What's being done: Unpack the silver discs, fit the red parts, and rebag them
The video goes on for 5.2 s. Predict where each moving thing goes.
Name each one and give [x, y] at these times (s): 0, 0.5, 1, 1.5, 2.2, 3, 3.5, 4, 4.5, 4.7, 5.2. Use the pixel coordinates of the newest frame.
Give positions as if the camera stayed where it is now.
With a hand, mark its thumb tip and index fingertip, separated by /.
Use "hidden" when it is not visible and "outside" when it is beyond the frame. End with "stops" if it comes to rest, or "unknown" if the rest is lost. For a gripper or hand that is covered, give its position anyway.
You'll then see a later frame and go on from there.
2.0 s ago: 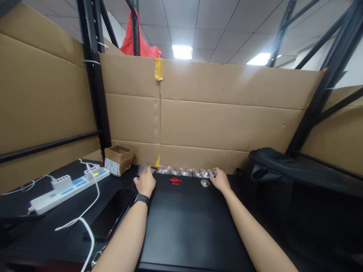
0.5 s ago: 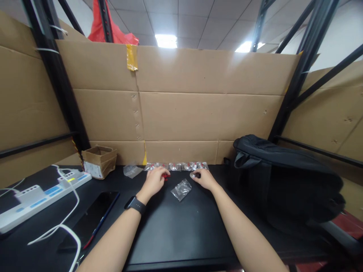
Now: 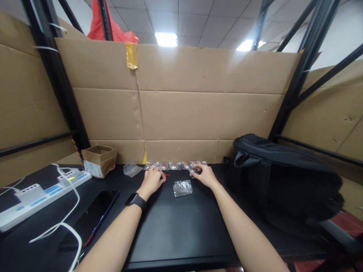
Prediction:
silver disc: [193, 173] [178, 169] [175, 171] [176, 172] [176, 171] [176, 172] [179, 174] [181, 176] [164, 194] stops
small red plastic part: [164, 175] [175, 170] [173, 171] [174, 172] [174, 170] [175, 172] [178, 174] [180, 177] [164, 189] stops
left hand: [164, 179]/[165, 181] [175, 171]/[175, 169] [173, 171]/[174, 172] [174, 172]/[174, 172] [174, 172]/[175, 173] [174, 172]/[175, 172] [176, 173]/[178, 169] [179, 175]/[179, 176] [164, 190]/[164, 189] [162, 181]/[165, 179] [168, 176]/[170, 177]
right hand: [193, 173]/[193, 170] [180, 173]/[181, 167] [176, 177]/[178, 168] [177, 175]/[179, 170] [176, 180]/[178, 168] [178, 173]/[177, 173] [183, 172]/[183, 174] [184, 171]/[182, 172] [195, 174]/[193, 171] [193, 176]/[193, 174] [193, 177]/[192, 172]

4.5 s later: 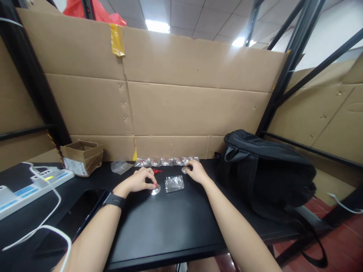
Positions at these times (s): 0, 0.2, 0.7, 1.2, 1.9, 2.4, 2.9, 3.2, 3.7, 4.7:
silver disc: [185, 170] [186, 170] [186, 170] [186, 169] [174, 165] [172, 166] [170, 167] stops
small red plastic part: hidden hidden hidden [161, 167] [170, 165] [170, 166] [168, 168] stops
left hand: [155, 186]/[156, 185] [153, 177]/[157, 175] [160, 172]/[162, 173] [161, 167]/[163, 169] [170, 166]/[171, 166] [172, 168]/[173, 166] [170, 168]/[171, 168] [170, 168]/[170, 167] [169, 166]/[171, 164] [170, 167]/[168, 165]
right hand: [187, 169]/[186, 167] [186, 172]/[186, 169] [186, 172]/[184, 168] [188, 172]/[185, 167] [174, 169]/[177, 163] [171, 172]/[174, 165] [169, 172]/[172, 166] [170, 168]/[172, 168] [171, 169]/[172, 164] [168, 173]/[170, 163]

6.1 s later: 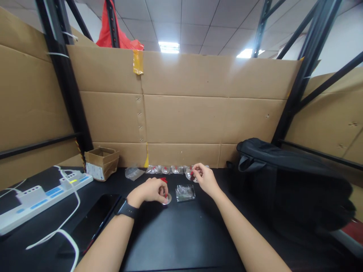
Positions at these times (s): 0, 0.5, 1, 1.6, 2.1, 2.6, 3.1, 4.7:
silver disc: [167, 199] [170, 183] [181, 176] [180, 174] [182, 176] [188, 188] [188, 187] hidden
small red plastic part: [167, 196] [168, 180] [178, 176] [177, 174] [180, 176] [187, 188] hidden hidden
small red plastic part: [192, 173] [191, 174] [187, 175] [186, 174] [187, 176] [186, 178] [186, 180] hidden
left hand: [168, 199]/[169, 194] [170, 179]/[169, 182] [180, 177]/[181, 178] [178, 173]/[179, 174] [179, 174]/[179, 174] [181, 182]/[180, 183] [173, 183]/[175, 182] [182, 191]/[182, 186]
right hand: [193, 170]/[192, 171] [192, 171]/[190, 172] [186, 172]/[186, 172] [183, 182]/[183, 169] [181, 183]/[182, 170] [190, 175]/[193, 167] [187, 183]/[184, 175] unknown

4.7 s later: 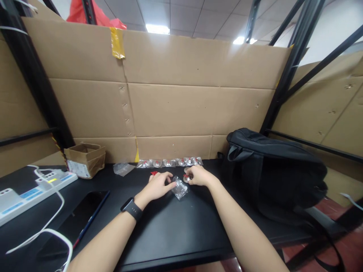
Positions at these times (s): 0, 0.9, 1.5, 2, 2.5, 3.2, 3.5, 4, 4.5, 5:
small clear plastic bag: [179, 188] [178, 186] [176, 182] [172, 180] [172, 177] [173, 176] [174, 175] [175, 173] stops
silver disc: hidden [192, 181] [195, 179] [181, 183] [176, 180] [174, 179] [174, 176] [175, 174] stops
silver disc: hidden [193, 179] [195, 178] [181, 181] [176, 178] [175, 178] [175, 175] [176, 173] [177, 171] [179, 171]
small red plastic part: hidden [194, 178] [195, 176] [179, 180] [175, 177] [174, 177] hidden hidden hidden hidden
left hand: [173, 183]/[173, 178] [172, 185]/[178, 186] [174, 192]/[175, 186] [170, 184]/[170, 186] [171, 179]/[170, 181] [174, 187]/[176, 175] [174, 188]/[177, 172] [174, 190]/[177, 167] [173, 189]/[176, 170] [176, 192]/[179, 191]

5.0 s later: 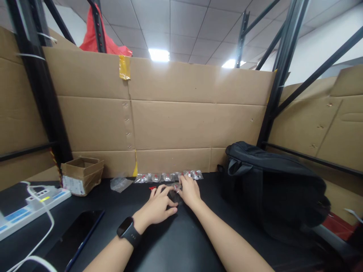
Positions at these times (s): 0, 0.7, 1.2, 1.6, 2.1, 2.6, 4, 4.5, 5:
small clear plastic bag: [176, 188] [176, 193] [176, 189] [177, 192] [178, 198] [174, 196] [173, 177] stops
silver disc: [177, 187] [176, 189] [176, 190] [177, 194] [178, 198] [175, 197] hidden hidden hidden
silver disc: [178, 187] [177, 189] [178, 190] [180, 194] [180, 198] [177, 195] hidden hidden hidden
left hand: [176, 211]/[179, 209] [166, 198]/[172, 186] [168, 192]/[168, 194] [170, 191]/[168, 199] [170, 195]/[173, 191] [176, 203]/[176, 198] [144, 186]/[150, 182] [151, 186]/[154, 188] [153, 182]/[154, 183]
right hand: [178, 190]/[180, 185] [184, 200]/[181, 191] [182, 189]/[182, 191] [185, 193]/[182, 183] [187, 205]/[180, 197] [182, 195]/[178, 194] [176, 176]/[178, 175] [187, 188]/[186, 179] [188, 189]/[188, 181]

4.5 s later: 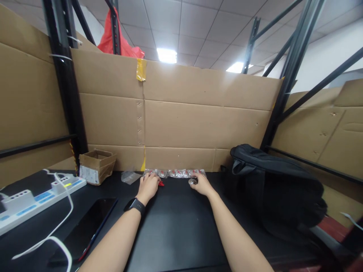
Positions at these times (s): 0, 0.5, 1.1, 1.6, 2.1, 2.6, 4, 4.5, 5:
silver disc: [193, 181] [192, 182] [193, 176] [177, 179] stops
small red plastic part: hidden [161, 176] [172, 177] [174, 177] [174, 181] stops
left hand: [159, 181]/[161, 183] [161, 176]/[161, 178] [171, 178]/[172, 179] [175, 179]/[175, 181] [174, 181]/[174, 183] [173, 181]/[174, 182] [176, 180]/[174, 179] [173, 179]/[174, 180] [174, 180]/[175, 182]
right hand: [192, 185]/[191, 176] [193, 186]/[192, 178] [188, 176]/[191, 173] [181, 180]/[180, 175] [177, 184]/[177, 179] [175, 184]/[176, 181] [178, 181]/[180, 177] [176, 183]/[177, 178] [177, 183]/[178, 184]

